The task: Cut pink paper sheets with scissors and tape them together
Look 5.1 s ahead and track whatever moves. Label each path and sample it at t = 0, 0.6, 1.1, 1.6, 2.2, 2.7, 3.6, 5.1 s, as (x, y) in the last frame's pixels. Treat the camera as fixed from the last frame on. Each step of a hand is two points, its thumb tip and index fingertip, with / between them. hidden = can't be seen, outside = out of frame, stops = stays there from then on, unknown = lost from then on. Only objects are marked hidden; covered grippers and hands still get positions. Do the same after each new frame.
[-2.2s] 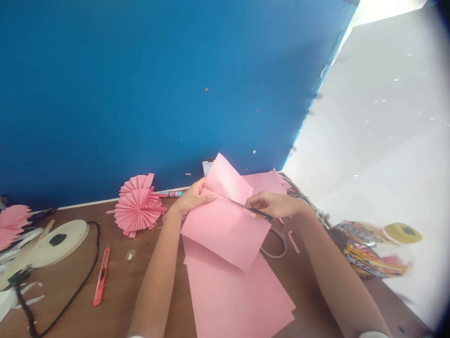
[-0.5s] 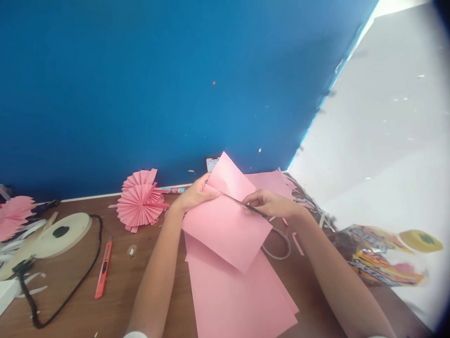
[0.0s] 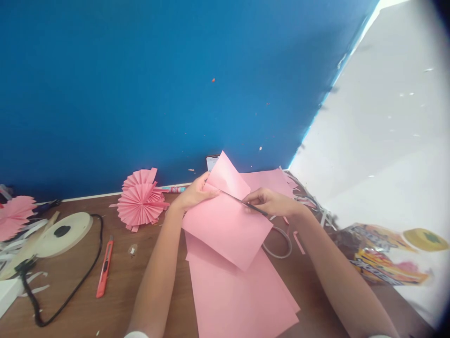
pink paper sheet: (226, 214) (227, 212) (234, 210) (232, 213) (236, 214) (237, 214) (237, 215) (236, 219)
left hand: (221, 193)/(221, 176) (221, 194)/(221, 175) (220, 190)/(221, 174) (221, 191)/(223, 176) (228, 195)/(229, 179) (227, 196)/(229, 179) (230, 203)/(233, 181) (226, 201)/(230, 180)
right hand: (247, 211)/(237, 211) (249, 212)/(243, 214) (253, 209)/(248, 210) (255, 211)/(249, 213) (252, 209)/(247, 213) (250, 212)/(247, 216) (245, 209)/(241, 213) (245, 210)/(237, 213)

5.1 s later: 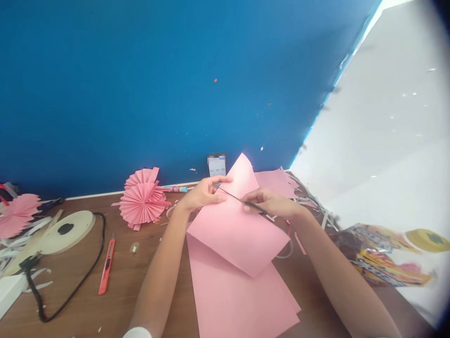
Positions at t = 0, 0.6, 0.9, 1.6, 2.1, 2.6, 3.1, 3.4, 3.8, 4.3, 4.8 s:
black-handled scissors: (247, 204) (247, 203) (247, 203) (247, 216) (260, 182) (261, 180) (263, 178) (257, 185) (256, 193) (250, 198) (246, 195)
pink paper sheet: (237, 218) (237, 216) (238, 217) (238, 218) (244, 208) (242, 193) (239, 195) (239, 206) (241, 218) (234, 215) (225, 210)
pink paper half sheet: hidden hidden hidden hidden (193, 208) (177, 224) (197, 232) stops
left hand: (228, 200)/(231, 179) (228, 198)/(231, 178) (228, 199)/(230, 178) (217, 199)/(223, 186) (177, 189)/(177, 176) (160, 196)/(159, 185) (219, 169)/(205, 164) (227, 175)/(211, 154) (230, 197)/(223, 188) (224, 188)/(223, 186) (220, 187)/(222, 187)
right hand: (246, 209)/(238, 212) (246, 212)/(240, 214) (246, 211)/(242, 215) (258, 228)/(250, 226) (261, 196)/(257, 190) (259, 191)/(255, 182) (259, 190)/(259, 184) (256, 199)/(256, 194) (257, 208)/(253, 203) (246, 204)/(241, 200) (248, 205)/(243, 200)

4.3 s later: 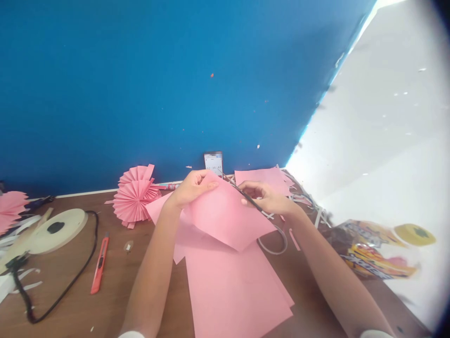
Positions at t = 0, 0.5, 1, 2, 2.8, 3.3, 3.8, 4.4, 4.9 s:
black-handled scissors: (245, 195) (242, 192) (243, 191) (244, 193) (245, 188) (236, 189) (252, 183) (256, 177) (253, 185)
pink paper sheet: (229, 212) (221, 207) (222, 203) (221, 202) (222, 203) (223, 207) (217, 199) (216, 205) (212, 201)
left hand: (220, 185)/(219, 184) (216, 185)/(218, 185) (215, 182)/(217, 181) (215, 182)/(217, 182) (215, 182)/(215, 183) (220, 186)/(224, 183) (209, 178)/(210, 178) (205, 180)/(204, 180) (198, 177)/(198, 178)
right hand: (242, 201)/(237, 197) (243, 203)/(238, 198) (247, 201)/(240, 196) (250, 202)/(240, 197) (246, 198)/(239, 191) (244, 199)/(234, 194) (248, 190)/(246, 186) (252, 183)/(251, 178) (262, 192)/(251, 186)

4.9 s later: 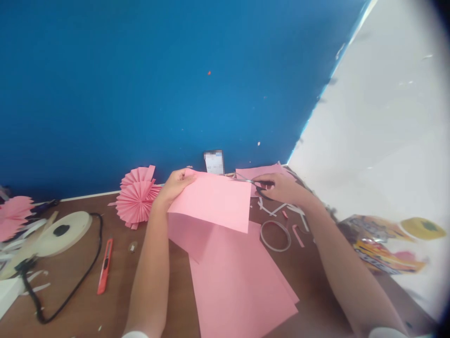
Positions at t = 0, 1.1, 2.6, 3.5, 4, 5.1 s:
pink paper sheet: (212, 200) (211, 204) (223, 205) (235, 215) (233, 215) (229, 212)
left hand: (198, 176)/(198, 177) (196, 177)/(196, 178) (209, 180)/(208, 168) (233, 194)/(230, 197) (224, 190)/(225, 192) (225, 188)/(223, 192)
right hand: (263, 189)/(252, 184) (262, 196)/(252, 194) (252, 195)/(246, 186) (250, 195)/(240, 188) (265, 192)/(252, 185) (268, 193)/(250, 190)

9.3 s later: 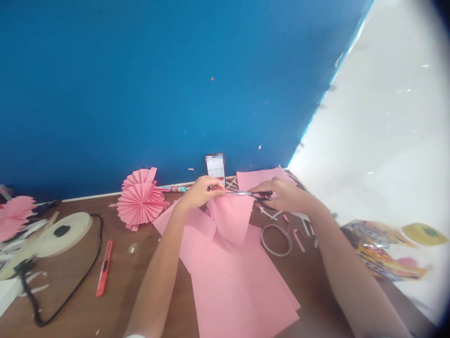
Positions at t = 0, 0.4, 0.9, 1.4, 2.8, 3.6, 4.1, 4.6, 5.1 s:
black-handled scissors: (250, 194) (252, 195) (253, 193) (253, 195) (254, 194) (253, 193) (253, 195) (255, 184) (254, 187)
right hand: (266, 198)/(251, 197) (268, 200)/(252, 198) (267, 198)/(251, 194) (269, 199)/(252, 196) (269, 198)/(252, 198) (267, 197)/(253, 194) (268, 198)/(253, 199) (268, 191)/(254, 185) (269, 193)/(256, 189)

